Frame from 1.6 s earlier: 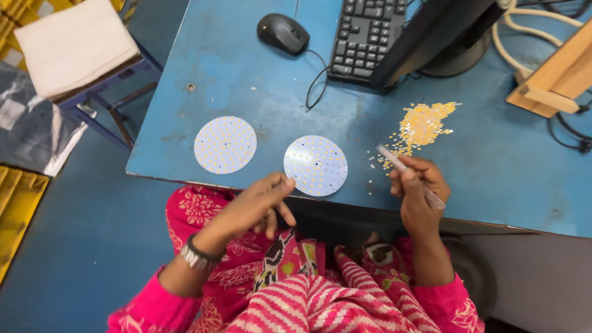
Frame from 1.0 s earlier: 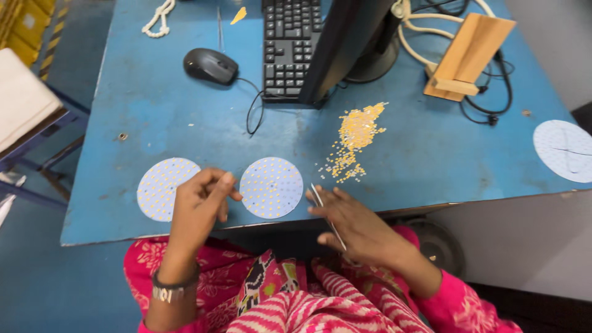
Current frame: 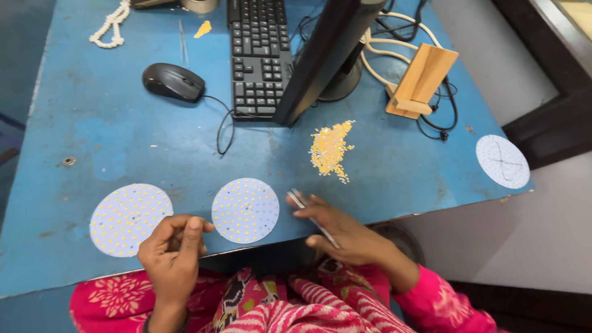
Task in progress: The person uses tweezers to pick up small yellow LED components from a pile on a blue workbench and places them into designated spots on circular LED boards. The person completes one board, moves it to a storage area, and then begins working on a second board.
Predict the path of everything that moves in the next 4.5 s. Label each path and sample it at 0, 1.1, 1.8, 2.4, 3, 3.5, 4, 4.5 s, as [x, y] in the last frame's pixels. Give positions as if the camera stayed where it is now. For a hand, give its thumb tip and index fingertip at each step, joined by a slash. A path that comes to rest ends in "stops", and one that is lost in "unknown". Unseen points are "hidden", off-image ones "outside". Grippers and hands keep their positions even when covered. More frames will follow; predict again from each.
metal tweezers: [314, 219] [393, 165] [377, 224] [359, 241] [364, 233] [365, 236] [348, 236] [344, 239]
small yellow LED chip: hidden hidden hidden hidden [324, 211] [324, 216] [303, 223] [301, 225]
left hand: [196, 219]/[200, 223] [231, 241]/[203, 226] [254, 261]/[226, 225] [266, 138]/[262, 142] [275, 157]/[277, 157] [280, 157]/[280, 157] [288, 158]/[286, 158] [287, 160]/[285, 160]
right hand: [309, 238]/[300, 210] [389, 160]/[386, 141] [365, 221]/[361, 207] [344, 236]/[348, 230] [350, 225]/[355, 220] [347, 229]/[353, 227] [332, 233]/[336, 227] [329, 237]/[333, 231]

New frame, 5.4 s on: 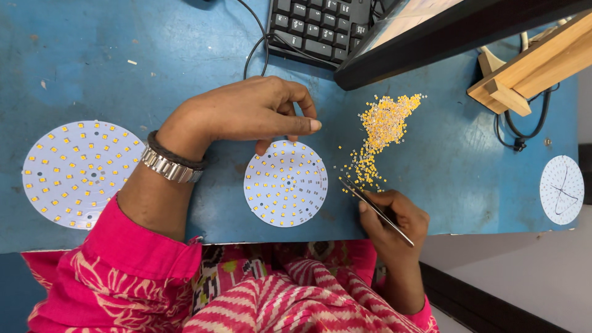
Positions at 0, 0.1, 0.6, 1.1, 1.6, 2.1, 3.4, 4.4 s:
metal tweezers: [377, 213] [377, 213] [358, 220] [353, 224] [391, 206] [386, 204] [387, 202] [366, 219]
left hand: [316, 131]/[308, 123] [317, 131]/[308, 123] [333, 143]/[318, 136] [335, 142]/[320, 136] [331, 146]/[317, 137] [329, 144]/[316, 136] [333, 142]/[318, 136] [337, 141]/[321, 134]
right hand: [363, 202]/[371, 196] [364, 203]/[371, 196] [340, 216]/[345, 209] [338, 216]/[345, 212] [374, 191]/[378, 188] [371, 191]/[376, 187] [372, 192]/[375, 189] [351, 215]/[359, 210]

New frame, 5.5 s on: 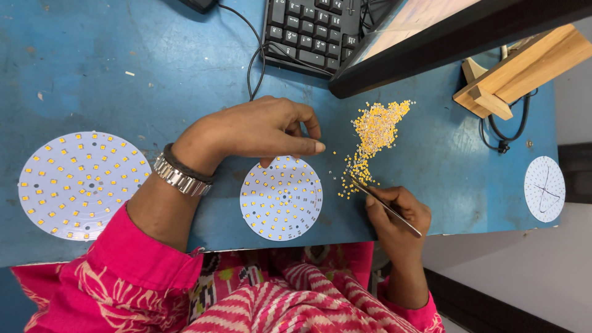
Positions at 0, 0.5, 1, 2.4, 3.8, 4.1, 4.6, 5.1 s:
metal tweezers: [388, 208] [367, 228] [375, 229] [379, 227] [378, 232] [380, 233] [382, 231] [378, 224]
right hand: [369, 196]/[375, 191] [351, 225]/[358, 218] [355, 220]/[363, 214] [364, 219]/[371, 214] [361, 226]/[369, 219] [361, 226]/[369, 222] [364, 227]/[372, 219] [359, 222]/[364, 214]

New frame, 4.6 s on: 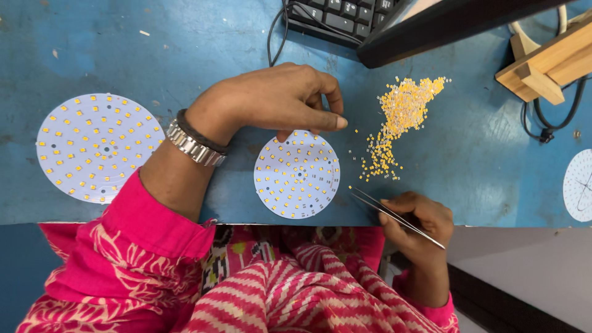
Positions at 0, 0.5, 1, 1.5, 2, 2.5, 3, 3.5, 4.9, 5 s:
metal tweezers: [399, 217] [394, 210] [397, 215] [397, 215] [398, 209] [391, 207] [388, 208] [402, 207] [389, 224] [389, 224]
small yellow LED chip: [351, 187] [351, 187] [351, 187] [351, 187] [351, 187] [336, 191] hidden hidden hidden hidden
right hand: [380, 211]/[389, 204] [375, 206]/[381, 199] [378, 207]/[387, 203] [376, 209]/[385, 203] [378, 206]/[386, 197] [373, 207]/[378, 198] [370, 205]/[379, 199] [383, 200]/[392, 192] [379, 209]/[388, 208] [376, 209]/[386, 208]

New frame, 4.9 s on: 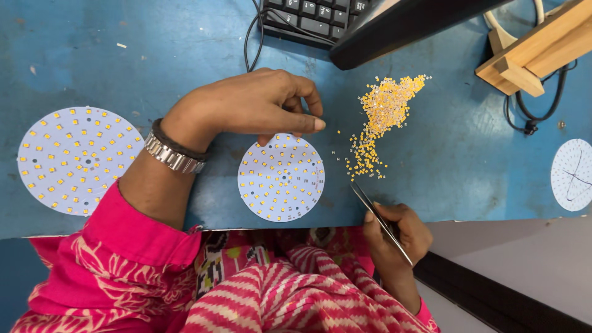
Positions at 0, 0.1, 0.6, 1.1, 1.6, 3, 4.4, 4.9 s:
metal tweezers: [382, 223] [382, 222] [378, 221] [379, 219] [366, 235] [376, 224] [377, 217] [340, 256]
small yellow LED chip: [352, 179] [352, 179] [352, 179] [352, 179] [332, 193] hidden hidden hidden
left hand: [318, 130]/[312, 119] [317, 130]/[311, 119] [316, 130]/[312, 120] [322, 128]/[313, 119] [324, 126]/[315, 119] [309, 118]/[304, 110] [301, 125]/[298, 114] [307, 119]/[304, 110]
right hand: [371, 209]/[381, 207] [369, 208]/[378, 207] [367, 208]/[376, 205] [368, 207]/[377, 203] [352, 221]/[362, 221] [366, 209]/[372, 204] [363, 205]/[372, 199] [326, 240]/[336, 239]

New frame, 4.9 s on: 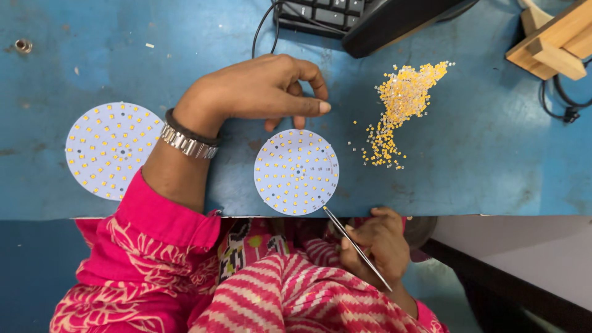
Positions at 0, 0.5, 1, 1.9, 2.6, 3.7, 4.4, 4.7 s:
metal tweezers: [358, 249] [347, 250] [391, 203] [369, 230] [364, 239] [393, 203] [388, 204] [391, 206]
right hand: [344, 233]/[354, 232] [330, 234]/[341, 235] [379, 186]/[389, 185] [350, 221]/[361, 215] [353, 220]/[362, 217] [380, 185]/[390, 185] [376, 190]/[385, 185] [372, 196]/[380, 192]

